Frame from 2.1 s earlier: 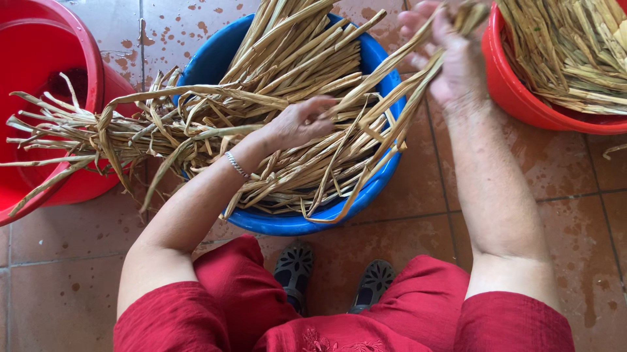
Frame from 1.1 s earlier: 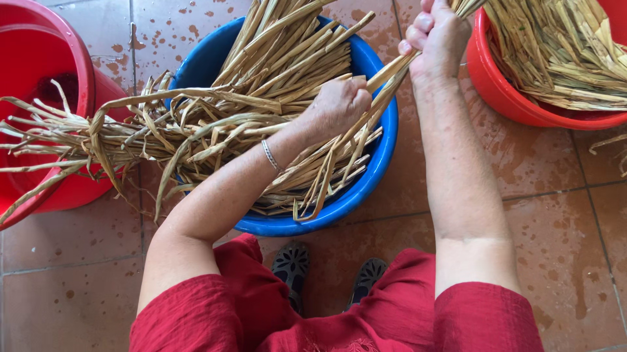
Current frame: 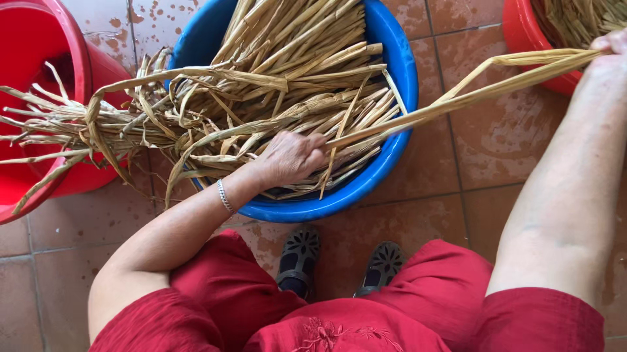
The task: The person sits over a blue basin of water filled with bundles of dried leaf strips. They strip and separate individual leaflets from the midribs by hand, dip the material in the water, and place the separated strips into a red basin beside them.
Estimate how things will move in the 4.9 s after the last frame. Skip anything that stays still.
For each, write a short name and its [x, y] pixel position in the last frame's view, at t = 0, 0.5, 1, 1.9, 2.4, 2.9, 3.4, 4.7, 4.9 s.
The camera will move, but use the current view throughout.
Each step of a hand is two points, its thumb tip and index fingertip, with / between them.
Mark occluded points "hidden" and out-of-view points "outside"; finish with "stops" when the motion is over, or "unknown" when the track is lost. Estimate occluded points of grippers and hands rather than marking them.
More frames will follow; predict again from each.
thick bunch of dried leaf strips: [465, 96] [474, 96] [502, 89] [483, 113] [481, 140] [460, 121] [395, 99] [400, 65] [414, 60]
left hand: [320, 152]/[317, 151] [291, 167]/[286, 169] [273, 104]/[268, 89] [249, 130]/[244, 128] [329, 124]/[325, 122] [319, 117]/[318, 117] [386, 17]/[392, 33] [389, 63]/[387, 85] [382, 93]/[381, 115]

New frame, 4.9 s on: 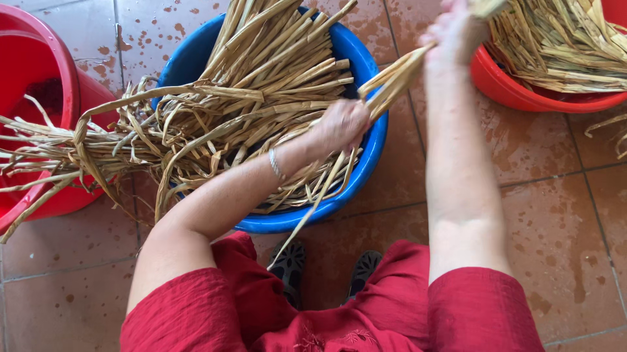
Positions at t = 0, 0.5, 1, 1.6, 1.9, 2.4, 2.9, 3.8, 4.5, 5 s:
thick bunch of dried leaf strips: [387, 86] [434, 125] [434, 123] [387, 126] [386, 110] [363, 102] [364, 99] [405, 90] [435, 135] [419, 114]
left hand: [360, 115]/[360, 135] [296, 198]/[295, 199] [300, 140]/[296, 138] [287, 80]/[286, 82] [324, 102]/[323, 102] [352, 56]/[357, 68] [358, 56]/[365, 74] [374, 118]/[370, 124] [296, 198]/[289, 197] [276, 135]/[269, 130]
right hand: outside/[458, 5] [578, 49]/[561, 53] [533, 25]/[515, 44] [373, 46]/[366, 62] [384, 26]/[381, 23] [352, 41]/[347, 29] [368, 15]/[354, 24] outside/[492, 1] unknown

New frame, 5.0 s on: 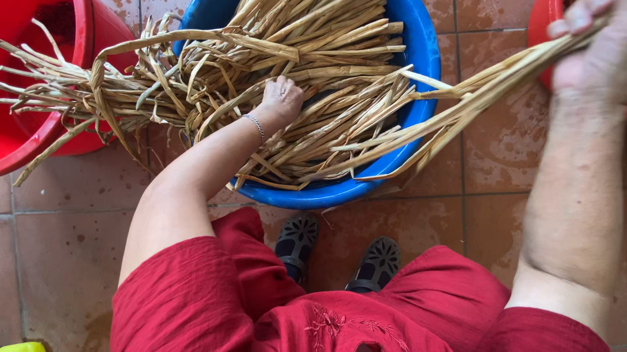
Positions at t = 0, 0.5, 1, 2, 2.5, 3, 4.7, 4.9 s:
thick bunch of dried leaf strips: [470, 100] [428, 89] [442, 68] [476, 46] [498, 32] [389, 69] [455, 47] [433, 57]
left hand: [301, 99]/[294, 92] [417, 22]/[418, 29] [429, 61]/[427, 69] [343, 139]/[349, 81] [437, 109]/[444, 89] [302, 80]/[305, 73] [439, 61]/[443, 48] outside
right hand: outside/[600, 19] outside outside unknown

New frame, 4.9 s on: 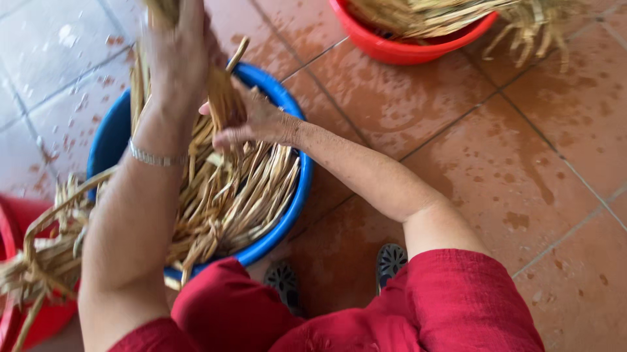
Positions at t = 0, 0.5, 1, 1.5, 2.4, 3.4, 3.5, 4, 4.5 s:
thick bunch of dried leaf strips: [220, 93] [234, 52] [358, 25] [392, 26] [394, 17] stops
thin bunch of dried leaf strips: hidden hidden hidden hidden hidden [261, 135] [262, 139] [285, 134] [320, 144]
right hand: [216, 136]/[213, 78] [277, 110]/[272, 104] [477, 48]/[476, 35] [469, 58]/[466, 51] [322, 125]/[316, 117] [258, 116]/[251, 122] [261, 119]/[252, 125] [302, 81]/[295, 90] [399, 52]/[386, 59]

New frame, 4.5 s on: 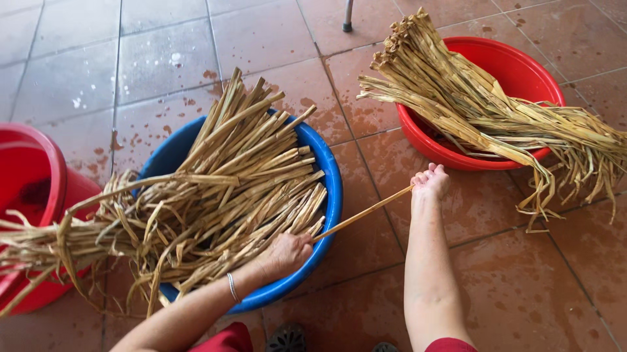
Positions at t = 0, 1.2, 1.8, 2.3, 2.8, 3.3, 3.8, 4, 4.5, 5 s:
thin bunch of dried leaf strips: [353, 219] [309, 222] [306, 214] [346, 197] [361, 222] [339, 220] [332, 229] [315, 233] [309, 231] [309, 220]
left hand: [305, 245]/[305, 248] [271, 206]/[272, 208] [321, 183]/[323, 185] [339, 201]/[331, 210] [281, 263]/[279, 262] [264, 205]/[262, 212] [269, 198]/[270, 198] [276, 215]/[277, 215] [301, 225]/[300, 215] [309, 201]/[305, 204]
right hand: [449, 160]/[436, 163] [305, 205]/[301, 200] [322, 173]/[312, 175] [393, 156]/[387, 157] [460, 171]/[454, 171] [364, 162]/[356, 173] [331, 183]/[325, 186] [317, 192]/[308, 196] [312, 188]/[305, 182] [324, 179]/[317, 182]

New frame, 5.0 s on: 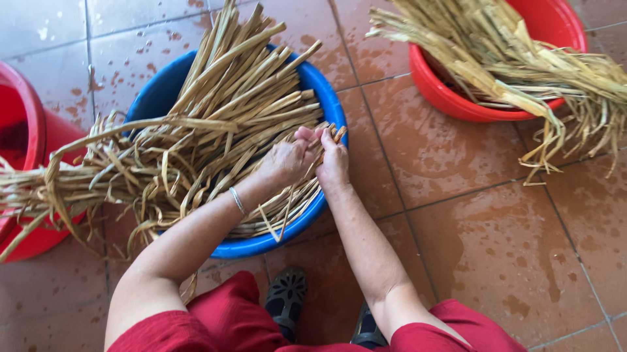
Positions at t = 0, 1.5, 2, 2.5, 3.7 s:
thin bunch of dried leaf strips: [309, 171] [368, 171] [311, 198] [322, 170] [304, 152]
left hand: [309, 151]/[305, 154] [252, 162]/[247, 159] [249, 155]/[251, 156] [268, 190]/[269, 181] [282, 160]/[281, 157]
right hand: [326, 128]/[318, 130] [384, 99]/[377, 103] [307, 142]/[296, 149] [338, 119]/[336, 116] [317, 143]/[316, 143]

